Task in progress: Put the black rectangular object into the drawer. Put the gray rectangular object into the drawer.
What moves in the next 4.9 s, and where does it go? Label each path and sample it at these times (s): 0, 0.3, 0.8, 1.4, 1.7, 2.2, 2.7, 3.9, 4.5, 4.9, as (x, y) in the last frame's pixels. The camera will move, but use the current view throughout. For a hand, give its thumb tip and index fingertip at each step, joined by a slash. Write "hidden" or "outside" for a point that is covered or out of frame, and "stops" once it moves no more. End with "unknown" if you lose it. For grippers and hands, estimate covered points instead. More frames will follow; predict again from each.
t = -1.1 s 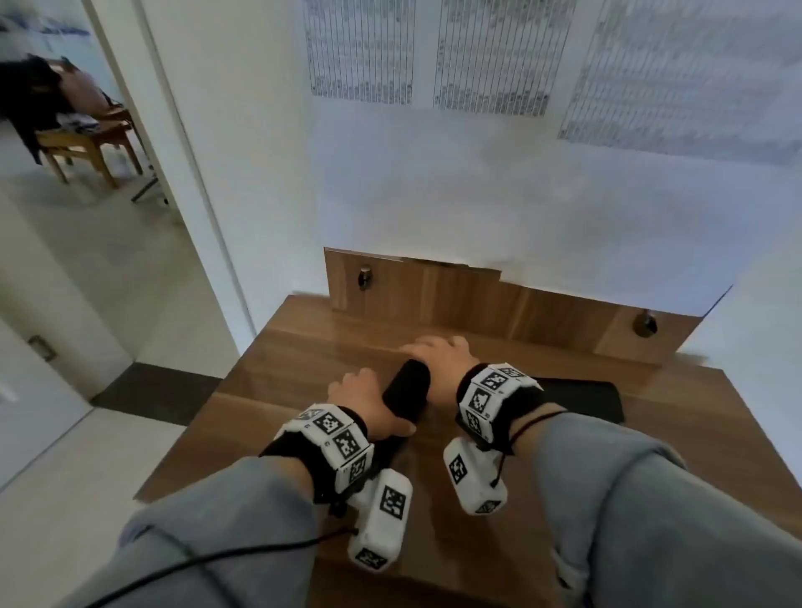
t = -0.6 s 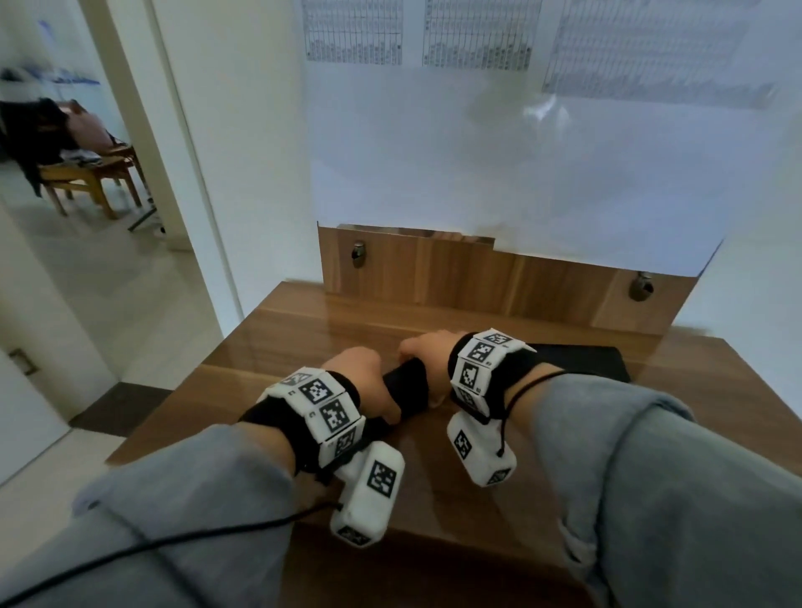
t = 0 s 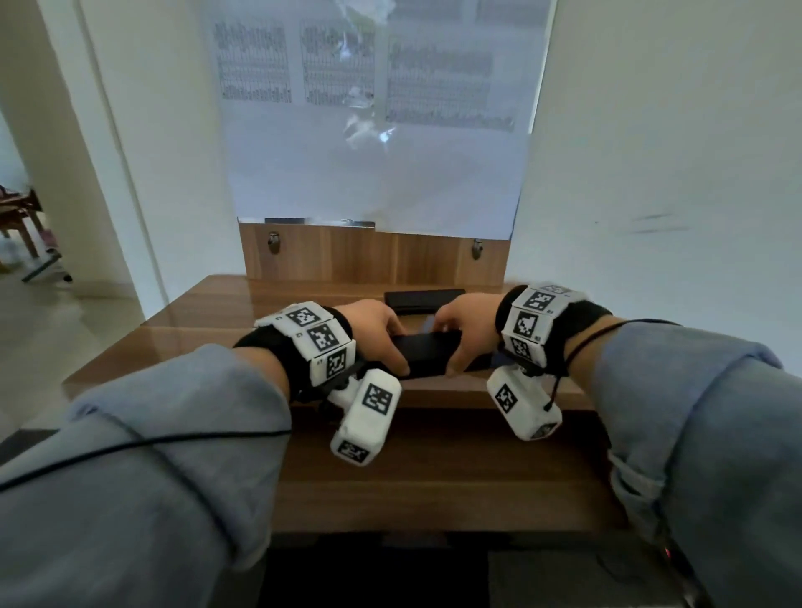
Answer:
thick black case: (426, 353) (523, 415) (549, 442) (542, 442) (537, 447) stops
flat black rectangular case: (424, 301) (424, 301) (424, 301) (424, 301) (424, 301) (424, 301) (430, 299) (516, 366) (543, 464) (536, 475)
left hand: (410, 365)/(407, 342) (508, 432)/(482, 406) (529, 469)/(511, 430) (507, 439)/(501, 433) (525, 435)/(515, 426) (435, 307)/(427, 311) (404, 305)/(399, 308) (472, 344)/(464, 348) (503, 452)/(489, 441) (495, 458)/(482, 456)
right hand: (442, 373)/(434, 338) (556, 440)/(538, 396) (588, 456)/(559, 416) (571, 460)/(562, 446) (541, 413)/(531, 414) (470, 310)/(468, 300) (448, 303)/(462, 305) (572, 360)/(602, 359) (586, 452)/(616, 455) (579, 467)/(597, 469)

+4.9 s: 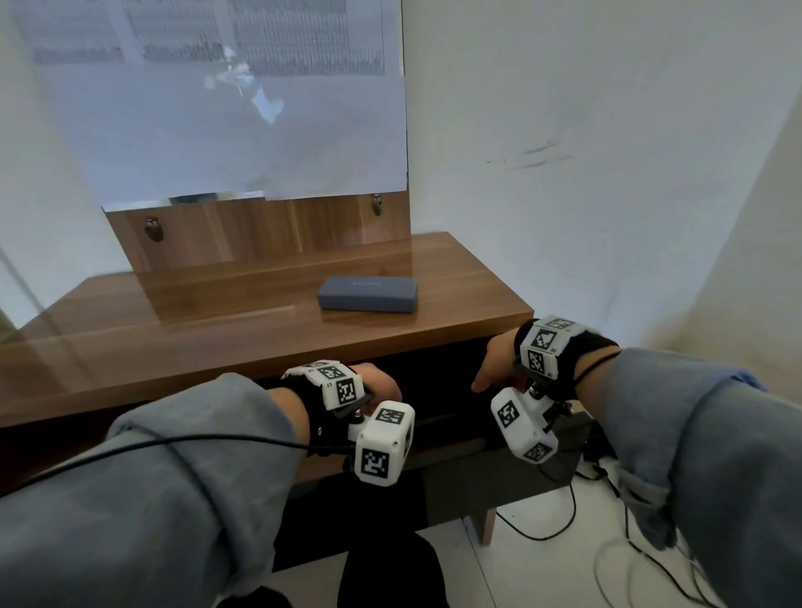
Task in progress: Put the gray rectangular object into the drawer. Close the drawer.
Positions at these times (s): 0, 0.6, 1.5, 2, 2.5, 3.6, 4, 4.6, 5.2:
gray rectangular case: (368, 293) (368, 293) (373, 294) (415, 326) (462, 401) (468, 409) (441, 418) hidden hidden
wooden drawer with black front: (320, 473) (320, 473) (320, 473) (320, 473) (320, 473) (320, 473) (320, 473) (301, 465) (280, 422)
left hand: (397, 396)/(389, 398) (411, 419)/(403, 419) (350, 309)/(334, 275) (389, 345)/(374, 316) (437, 422)/(418, 406) (435, 416)/(413, 405) (411, 443)/(385, 425) (343, 479)/(337, 410) (293, 413)/(287, 340)
right hand: (469, 386)/(488, 384) (470, 390)/(487, 394) (391, 310)/(404, 284) (449, 336)/(444, 315) (500, 399)/(484, 376) (484, 391)/(464, 375) (464, 427)/(452, 399) (407, 453)/(397, 419) (348, 398)/(332, 335)

